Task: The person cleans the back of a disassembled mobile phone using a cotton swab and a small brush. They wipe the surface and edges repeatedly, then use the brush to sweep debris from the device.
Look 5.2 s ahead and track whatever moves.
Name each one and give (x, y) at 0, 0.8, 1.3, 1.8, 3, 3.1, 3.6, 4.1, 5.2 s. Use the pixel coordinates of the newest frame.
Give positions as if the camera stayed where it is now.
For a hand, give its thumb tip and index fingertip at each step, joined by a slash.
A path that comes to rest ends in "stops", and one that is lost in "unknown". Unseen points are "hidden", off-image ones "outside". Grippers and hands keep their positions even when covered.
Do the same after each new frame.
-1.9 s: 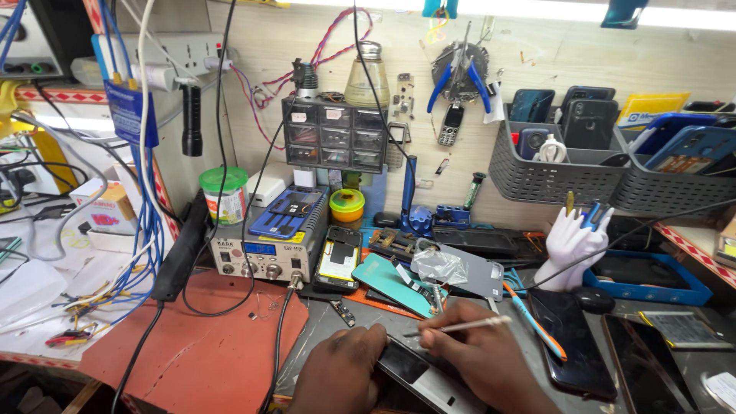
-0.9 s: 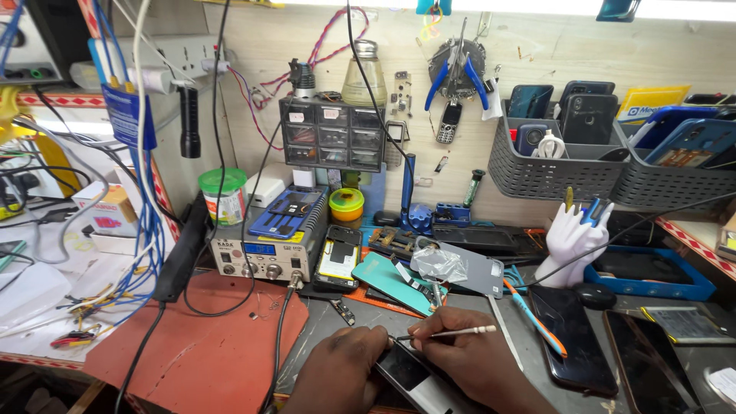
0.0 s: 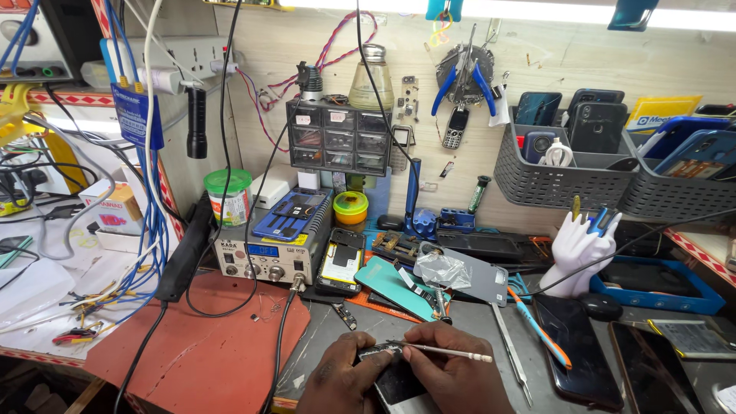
thin metal scraping tool: (444, 351) (440, 356) (438, 359) (446, 369) (454, 356) (454, 357) (453, 354) (447, 356) (444, 344)
right hand: (409, 352)/(410, 337) (403, 355)/(409, 342) (410, 353)/(414, 345) (416, 361)/(418, 353) (414, 351)/(418, 348) (413, 350)/(417, 347) (412, 351)/(418, 348) (405, 351)/(412, 346) (407, 345)/(412, 336)

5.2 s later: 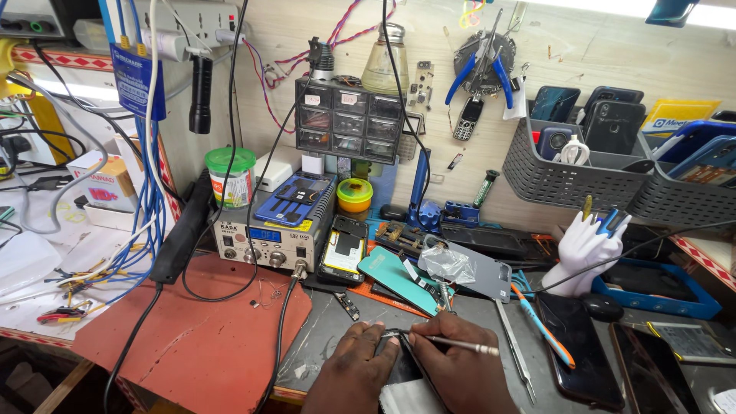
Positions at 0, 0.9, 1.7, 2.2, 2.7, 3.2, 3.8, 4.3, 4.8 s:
thin metal scraping tool: (452, 342) (456, 340) (455, 326) (452, 327) (449, 325) (450, 329) (453, 333) (446, 329) (461, 324)

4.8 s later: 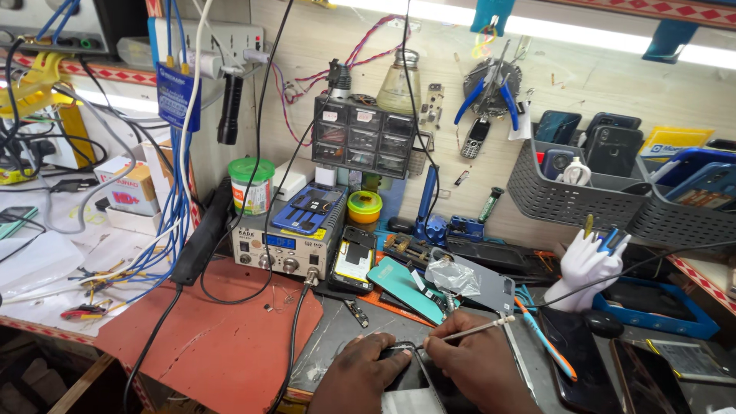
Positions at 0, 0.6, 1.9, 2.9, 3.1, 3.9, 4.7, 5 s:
disassembled black and silver phone frame: (411, 389) (421, 389) (420, 396) (424, 395) (422, 395) (426, 392) (425, 395) (436, 398)
thin metal scraping tool: (469, 331) (483, 345) (484, 344) (477, 339) (469, 333) (497, 348) (486, 350) (532, 292)
left hand: (393, 377)/(406, 354) (400, 381)/(409, 355) (381, 384)/(399, 366) (378, 385)/(403, 368) (379, 385)/(402, 368) (372, 387)/(397, 369) (373, 386)/(396, 371) (364, 388)/(394, 369)
right hand: (424, 337)/(433, 344) (433, 344)/(439, 347) (424, 361)/(434, 358) (419, 358)/(432, 357) (412, 352)/(421, 349) (427, 360)/(440, 357) (421, 361)/(435, 358) (453, 317)/(460, 310)

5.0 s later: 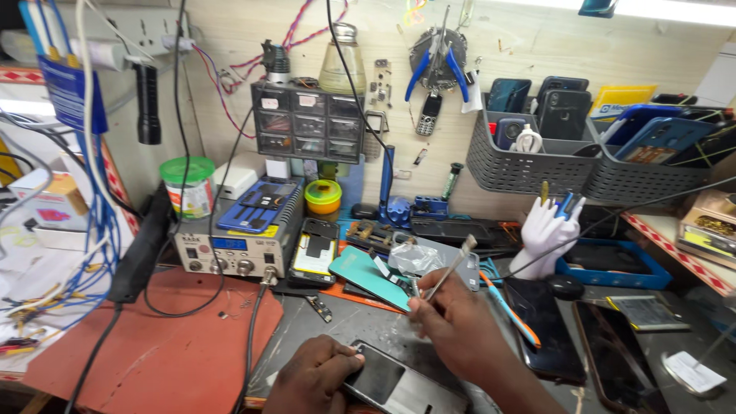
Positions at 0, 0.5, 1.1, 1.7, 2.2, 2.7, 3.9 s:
thin metal scraping tool: (443, 279) (426, 323) stops
orange and blue toothbrush: (511, 309) (507, 309) (509, 375) (420, 361) (460, 387) (422, 345) (420, 342)
left hand: (329, 384)/(358, 361) (336, 381)/(360, 360) (341, 381)/(362, 356) (340, 383)/(364, 358) (344, 382)/(365, 360) (339, 380)/(365, 358) (338, 380)/(365, 357)
right hand: (411, 301)/(420, 294) (511, 330)/(526, 320) (540, 383)/(539, 362) (454, 392)/(443, 363) (483, 400)/(471, 373) (449, 374)/(441, 346) (444, 373)/(433, 343)

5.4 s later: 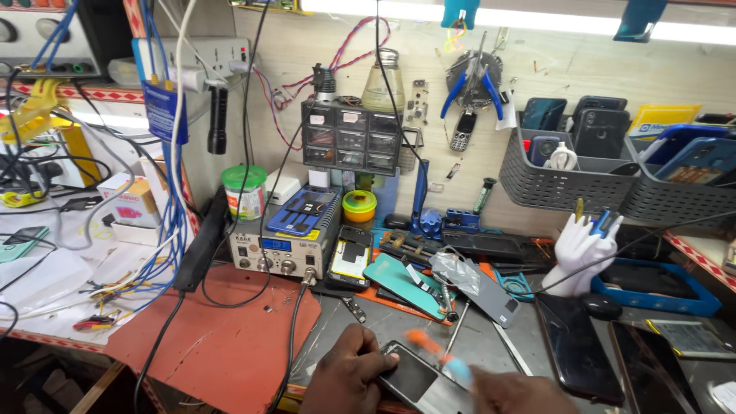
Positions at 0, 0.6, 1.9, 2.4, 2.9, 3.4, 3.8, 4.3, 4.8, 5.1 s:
disassembled black and silver phone frame: (425, 385) (424, 387) (426, 386) (438, 388) (439, 388) (435, 387) (439, 389) (401, 387) (394, 378) (400, 380)
thin metal scraping tool: (455, 331) (455, 331) (455, 331) (455, 331) (455, 331) (455, 331) (464, 328) (478, 322) (534, 324) (494, 358)
orange and blue toothbrush: (451, 362) (432, 366) (439, 366) (498, 380) (570, 397) (602, 350) (521, 308) (522, 340) stops
left hand: (373, 377)/(398, 358) (375, 377)/(399, 357) (373, 377)/(397, 357) (377, 375)/(399, 354) (373, 376)/(397, 353) (375, 372)/(395, 350) (378, 376)/(400, 355) (353, 405)/(355, 385) outside outside
right hand: (471, 389)/(464, 361) (468, 384)/(463, 356) (475, 401)/(464, 374) (494, 400)/(488, 378) (483, 378)/(480, 362) (614, 392)/(618, 391) (451, 345)/(486, 349) (497, 358)/(499, 341) (502, 360)/(514, 367) (445, 362)/(453, 360)

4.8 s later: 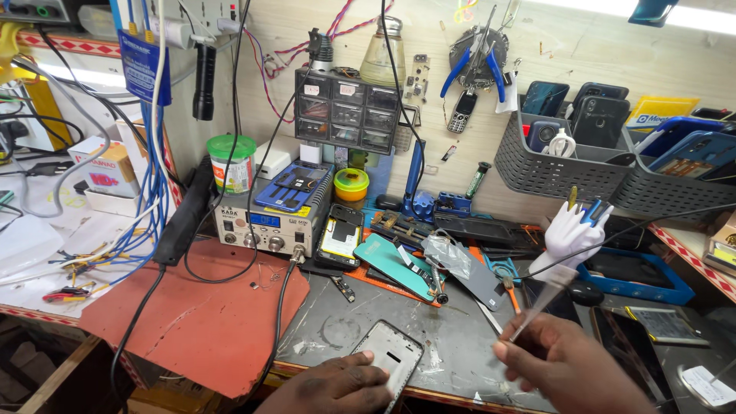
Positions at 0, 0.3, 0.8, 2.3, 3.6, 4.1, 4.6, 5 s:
thin metal scraping tool: (531, 314) (488, 348) (481, 371) (465, 371) (466, 356) (462, 364) (481, 364) (468, 357)
left hand: (365, 413)/(375, 399) (365, 410)/(383, 400) (361, 407)/(381, 398) (356, 410)/(386, 394) (371, 413)/(391, 404) (367, 413)/(389, 403) outside/(385, 394) outside/(383, 393)
right hand: (491, 347)/(502, 354) (434, 348)/(441, 346) (435, 362)/(440, 347) (433, 362)/(431, 359) (426, 356)/(436, 346) (416, 356)/(426, 346) (416, 349)/(430, 343) (415, 343)/(429, 339)

